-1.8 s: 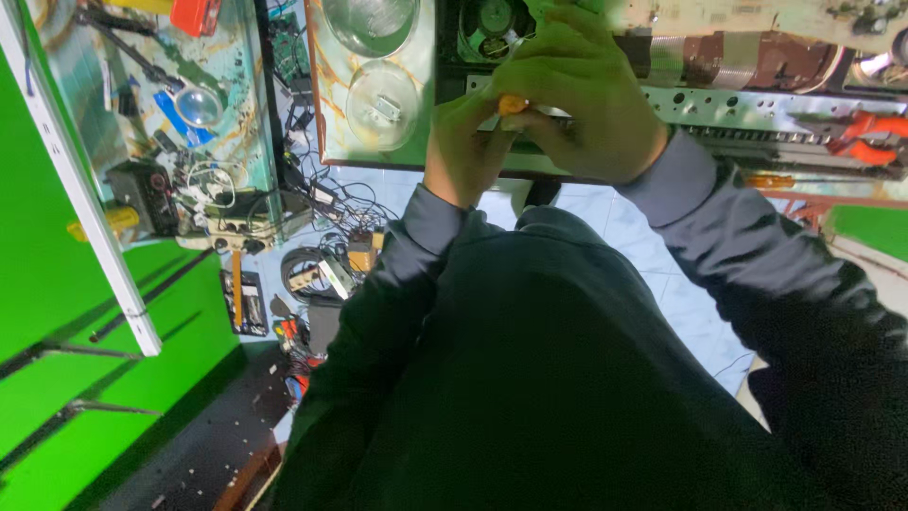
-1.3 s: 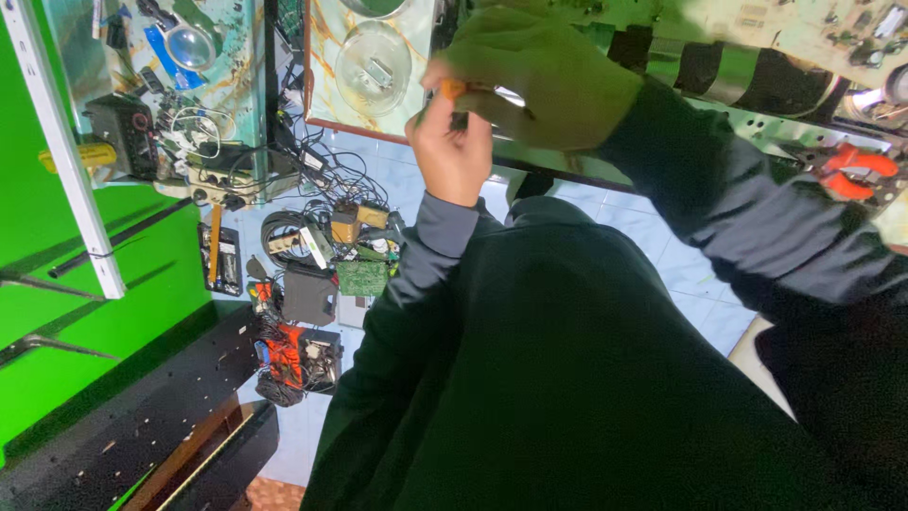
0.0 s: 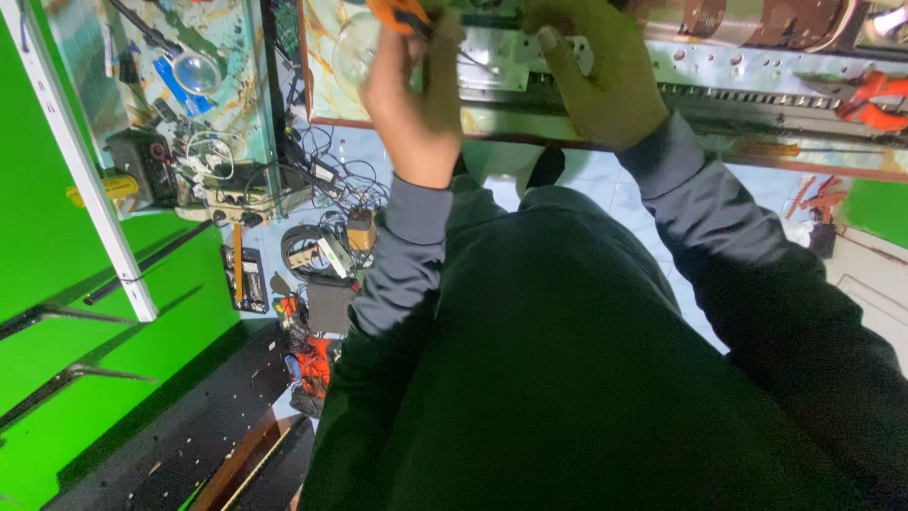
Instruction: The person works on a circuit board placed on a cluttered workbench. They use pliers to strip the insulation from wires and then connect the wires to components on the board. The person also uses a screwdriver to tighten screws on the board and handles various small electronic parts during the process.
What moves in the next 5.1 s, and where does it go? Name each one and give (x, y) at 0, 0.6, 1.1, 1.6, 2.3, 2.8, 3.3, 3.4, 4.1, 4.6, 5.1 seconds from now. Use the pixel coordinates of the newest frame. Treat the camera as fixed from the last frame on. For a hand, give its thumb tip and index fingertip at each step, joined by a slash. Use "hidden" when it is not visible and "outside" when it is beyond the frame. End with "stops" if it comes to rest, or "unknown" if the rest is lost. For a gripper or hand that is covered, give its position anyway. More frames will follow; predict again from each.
orange and black screwdriver: (417, 24) (454, 81) (448, 68) (443, 66) (439, 65) (437, 67) (475, 75) (500, 99) (630, 141) (636, 160) (613, 161)
left hand: (450, 38)/(432, 22) (456, 92)/(459, 57) (446, 89)/(455, 64) (440, 90)/(452, 56) (439, 84)/(448, 62) (444, 85)/(451, 77) (470, 89)/(477, 62) (481, 105)/(486, 76) (483, 107)/(499, 69) (501, 81)/(501, 49) (499, 78)/(501, 55)
right hand: (547, 45)/(536, 29) (487, 88)/(495, 69) (490, 69)/(502, 66) (483, 71)/(492, 60) (481, 84)/(487, 49) (470, 87)/(506, 46) (441, 138)/(442, 110) (452, 138)/(456, 116) (565, 109)/(554, 105) (545, 83)/(548, 75) (526, 78)/(529, 72)

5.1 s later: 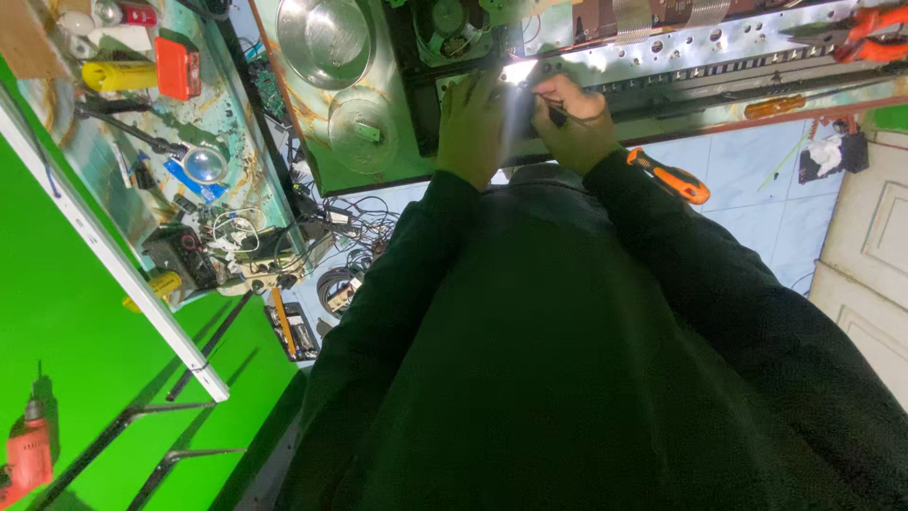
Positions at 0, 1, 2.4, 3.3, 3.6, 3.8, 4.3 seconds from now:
orange and black screwdriver: (644, 162) (634, 174) (609, 78) (636, 55) (650, 66) (647, 76) (622, 72)
left hand: (511, 109)/(508, 87) (504, 106)/(508, 87) (606, 98)/(619, 54) (603, 74)/(608, 35) (620, 80)/(629, 47) (622, 91)/(634, 58) (600, 91)/(601, 63)
right hand: (538, 103)/(539, 96) (537, 101)/(538, 95) (547, 87)/(546, 72) (652, 79)/(677, 45) (679, 86)/(690, 58) (675, 80)/(671, 67) (637, 96)/(639, 75)

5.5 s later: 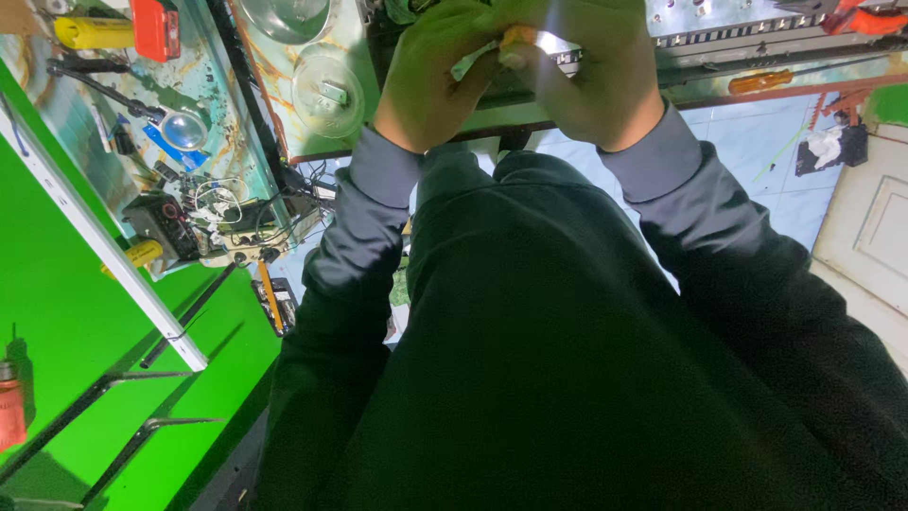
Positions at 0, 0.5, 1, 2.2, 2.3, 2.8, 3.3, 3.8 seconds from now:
orange and black screwdriver: (518, 37) (494, 36) (485, 25) (496, 1) (494, 1) (428, 23) outside hidden
left hand: (495, 55)/(514, 13) (505, 50)/(497, 17) (497, 46)/(484, 11) (506, 34)/(504, 22) (502, 33)/(504, 14) (468, 42)/(459, 31) (492, 30)/outside (526, 26)/(538, 7)
right hand: (523, 49)/(513, 35) (513, 46)/(489, 26) (504, 42)/(479, 22) (510, 27)/(505, 12) (510, 24)/(504, 12) (440, 38)/(427, 31) (481, 17)/outside (568, 9)/outside

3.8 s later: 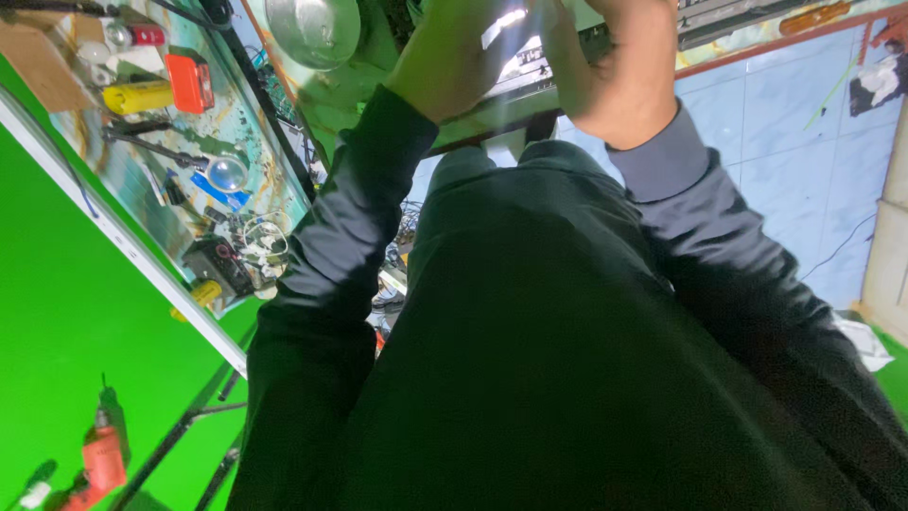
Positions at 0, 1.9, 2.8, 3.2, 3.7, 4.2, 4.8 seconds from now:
orange and black screwdriver: hidden hidden (618, 33) (603, 43) (343, 59) (429, 37) (434, 47)
left hand: (529, 35)/(539, 14) (559, 44)/(548, 25) (598, 63)/(614, 22) (593, 58)/(598, 28) (397, 72)/(397, 57) (441, 56)/(463, 59) (443, 57)/(466, 61)
right hand: (566, 16)/outside (547, 47)/(524, 36) (619, 50)/(627, 14) (604, 72)/(601, 53) (629, 15)/(612, 28) (570, 61)/(575, 55) (571, 60)/(576, 50)

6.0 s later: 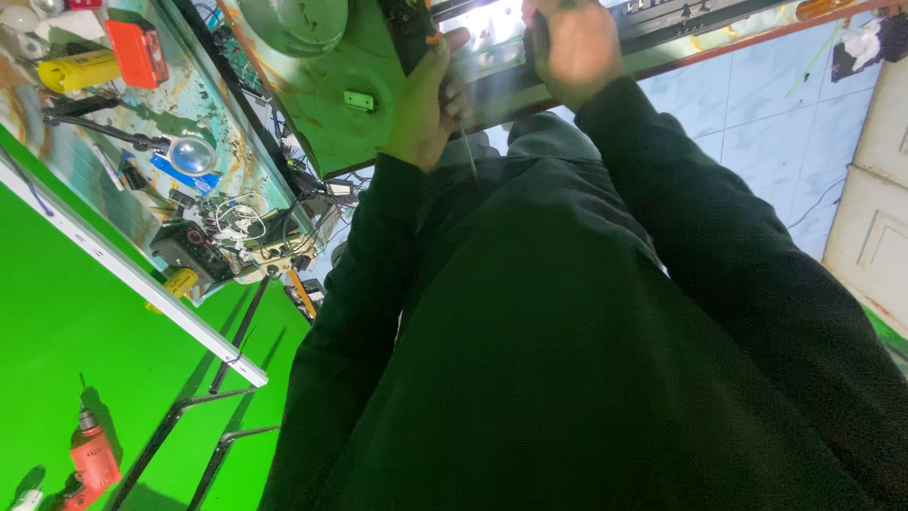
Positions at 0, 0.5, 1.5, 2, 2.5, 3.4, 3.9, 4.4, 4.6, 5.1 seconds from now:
orange and black screwdriver: (430, 34) (434, 33) (428, 39) (647, 58) (690, 64) (644, 72) (656, 88) (653, 69) (634, 18) (588, 32)
left hand: (438, 53)/(464, 40) (448, 50)/(470, 39) (457, 58)/(468, 59) (615, 87)/(617, 58) (534, 26)/(524, 7) (527, 2)/outside (524, 6)/outside (526, 3)/outside (532, 15)/outside (601, 57)/outside
right hand: (542, 30)/(555, 39) (491, 34)/(491, 20) (530, 74)/(529, 72) (557, 107)/(553, 96) (587, 30)/(577, 10) (565, 29)/(556, 18) (569, 32)/(561, 27) (564, 28)/(552, 15) (558, 13)/(551, 1) (552, 30)/(554, 24)

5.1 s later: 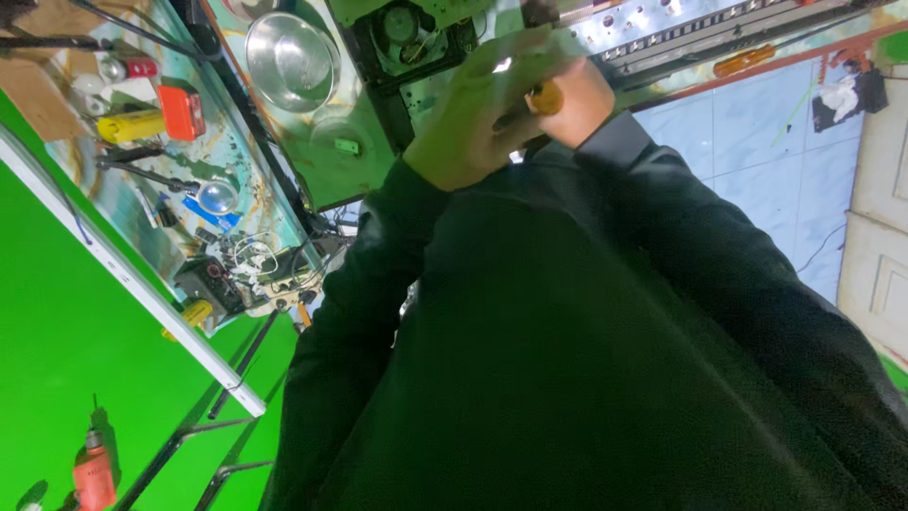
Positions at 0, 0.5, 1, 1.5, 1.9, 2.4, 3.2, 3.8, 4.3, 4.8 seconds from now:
orange and black screwdriver: (542, 97) (550, 65) (556, 69) (537, 55) (548, 62) (548, 55) (573, 52) (549, 85) (583, 59) (558, 66)
left hand: (544, 118)/(559, 62) (539, 80)/(549, 38) (546, 90)/(558, 59) (546, 72)/(531, 41) (547, 80)/(544, 35) (541, 71)/(530, 41) (557, 69)/(548, 36) (565, 84)/(540, 35) (567, 79)/(563, 30) (579, 74)/(563, 30)
right hand: (519, 92)/(520, 88) (569, 87)/(566, 37) (563, 83)/(551, 57) (562, 75)/(547, 47) (560, 77)/(562, 55) (548, 81)/(551, 49) (554, 70)/(552, 21) (538, 111)/(554, 60) (561, 84)/(572, 50) (572, 76)/(558, 42)

